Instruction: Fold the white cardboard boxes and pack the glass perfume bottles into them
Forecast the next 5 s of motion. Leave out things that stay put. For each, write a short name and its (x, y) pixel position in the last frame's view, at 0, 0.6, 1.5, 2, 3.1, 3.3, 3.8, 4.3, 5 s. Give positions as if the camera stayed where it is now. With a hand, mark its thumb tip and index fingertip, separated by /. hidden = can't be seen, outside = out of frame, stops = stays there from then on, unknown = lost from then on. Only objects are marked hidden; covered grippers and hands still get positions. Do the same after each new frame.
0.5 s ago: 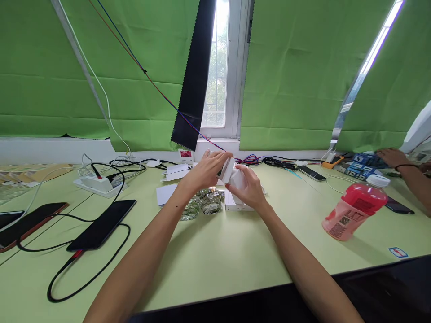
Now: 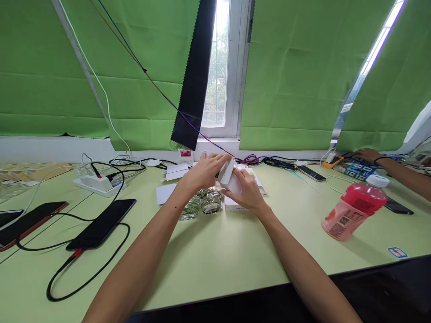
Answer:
white cardboard perfume box: (225, 171) (226, 174) (226, 176) (225, 175) (214, 167) (215, 167) (216, 169) stops
white folded cardboard insert: (235, 182) (235, 178) (232, 181) (232, 177) (232, 171) (232, 171) (235, 172) stops
left hand: (216, 178)/(231, 163) (211, 177)/(235, 165) (215, 180)/(238, 168) (215, 180)/(233, 168) (203, 175)/(219, 158) (204, 175)/(220, 159) (205, 178)/(222, 160) (210, 179)/(223, 161) (212, 179)/(222, 165)
right hand: (221, 190)/(228, 169) (225, 185)/(235, 163) (232, 187)/(236, 158) (231, 185)/(235, 158) (240, 168)/(242, 171) stops

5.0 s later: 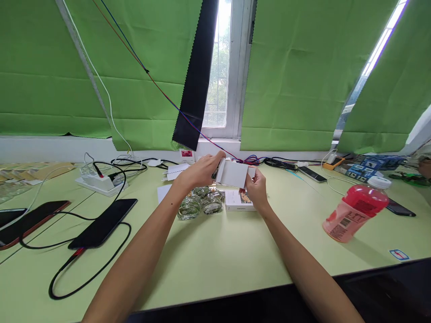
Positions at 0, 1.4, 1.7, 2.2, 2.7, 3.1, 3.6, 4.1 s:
white cardboard perfume box: (220, 171) (226, 174) (226, 174) (229, 176) (232, 177) (232, 178) stops
left hand: (213, 179)/(223, 165) (218, 182)/(230, 168) (218, 183)/(230, 168) (220, 184)/(233, 168) (223, 186)/(234, 172) (222, 187)/(236, 173) (225, 187)/(240, 171) (226, 188)/(243, 170)
right hand: (243, 169)/(243, 170) (240, 171)/(241, 169) (240, 172)/(240, 170) (239, 173)/(239, 173) (236, 173)/(237, 176) stops

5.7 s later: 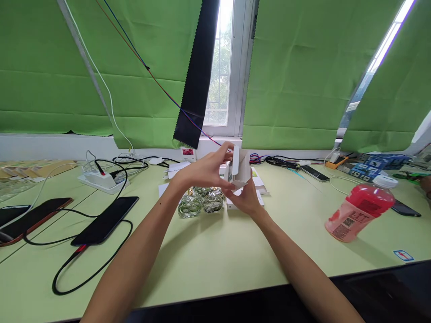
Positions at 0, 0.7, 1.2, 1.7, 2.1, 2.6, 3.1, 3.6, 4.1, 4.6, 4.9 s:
white cardboard perfume box: (238, 167) (235, 167) (232, 165) (231, 172) (230, 174) (230, 170) (230, 172) (235, 167) (238, 165) (239, 171) (242, 181)
left hand: (234, 189)/(239, 157) (235, 187)/(241, 154) (234, 184)/(234, 145) (233, 186)/(240, 156) (232, 188)/(240, 159) (231, 187)/(239, 161) (232, 183)/(239, 167) (236, 174)/(227, 166) (242, 182)/(233, 164) (241, 188)/(239, 165) (245, 195)/(248, 183)
right hand: (223, 187)/(239, 160) (224, 184)/(244, 157) (228, 179)/(245, 156) (232, 184)/(240, 167) (230, 192)/(236, 175) (231, 195)/(234, 179) (231, 186)/(234, 176) (238, 172)/(243, 160) (230, 182)/(245, 157) (251, 179)/(258, 166) (245, 181)/(245, 177)

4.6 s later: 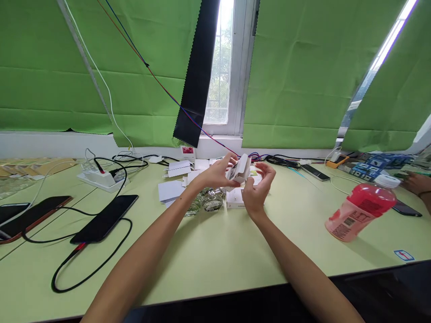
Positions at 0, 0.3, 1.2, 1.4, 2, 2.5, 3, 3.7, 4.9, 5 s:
white cardboard perfume box: (239, 170) (242, 180) (230, 169) (229, 169) (230, 168) stops
left hand: (241, 187)/(239, 164) (245, 193)/(248, 182) (228, 178)/(233, 171) (226, 176)/(230, 168) (227, 178)/(226, 176) (230, 177)/(229, 175) (230, 176)/(230, 174) (231, 176)/(231, 173) (225, 173)/(226, 170) (224, 171)/(223, 169)
right hand: (251, 178)/(258, 165) (245, 180)/(245, 175) (230, 186)/(222, 189) (228, 186)/(227, 180) (225, 198)/(230, 187) (229, 208)/(229, 186) (227, 201)/(236, 187) (230, 198)/(237, 184) (228, 188)/(233, 177) (229, 184)/(230, 177)

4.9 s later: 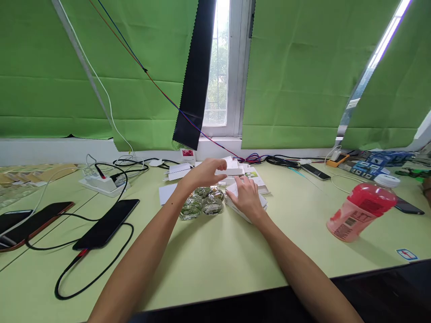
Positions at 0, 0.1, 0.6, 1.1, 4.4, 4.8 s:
white carton with yellow flower picture: hidden hidden hidden hidden (221, 208) (209, 203)
left hand: (225, 175)/(225, 173) (223, 174)/(223, 172) (218, 173)/(217, 171) (220, 178)/(219, 169) (210, 205)/(215, 188) (202, 201)/(204, 182)
right hand: (229, 190)/(233, 179) (229, 186)/(230, 179) (206, 206)/(209, 212) (203, 209)/(209, 216) (230, 180)/(219, 196) (212, 197)/(209, 200)

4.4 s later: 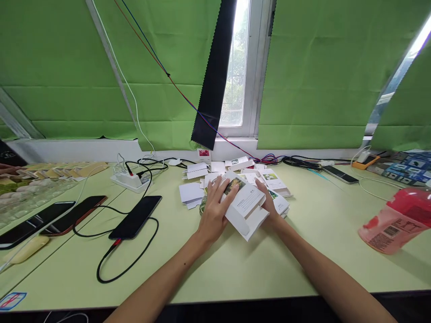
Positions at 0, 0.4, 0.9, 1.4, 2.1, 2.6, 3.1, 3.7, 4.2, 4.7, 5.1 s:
white carton with yellow flower picture: (244, 205) (231, 199) (248, 179) (242, 182) (242, 182) (242, 182) (238, 181) (232, 181) stops
left hand: (232, 202)/(238, 185) (224, 198)/(227, 179) (220, 194)/(222, 185) (233, 206)/(232, 191) (236, 208)/(242, 189) (238, 209)/(242, 189) (232, 203)/(235, 185) (225, 193)/(225, 181) (226, 193)/(227, 183) (226, 193)/(224, 182) (225, 190)/(222, 180)
right hand: (253, 178)/(240, 193) (236, 194)/(231, 197) (255, 177)/(248, 180) (256, 178)/(246, 184) (258, 181)/(251, 168) (258, 181)/(252, 167) (255, 182)/(249, 167) (244, 191)/(239, 172) (242, 190)/(236, 177) (245, 191)/(238, 172) (237, 199)/(237, 175)

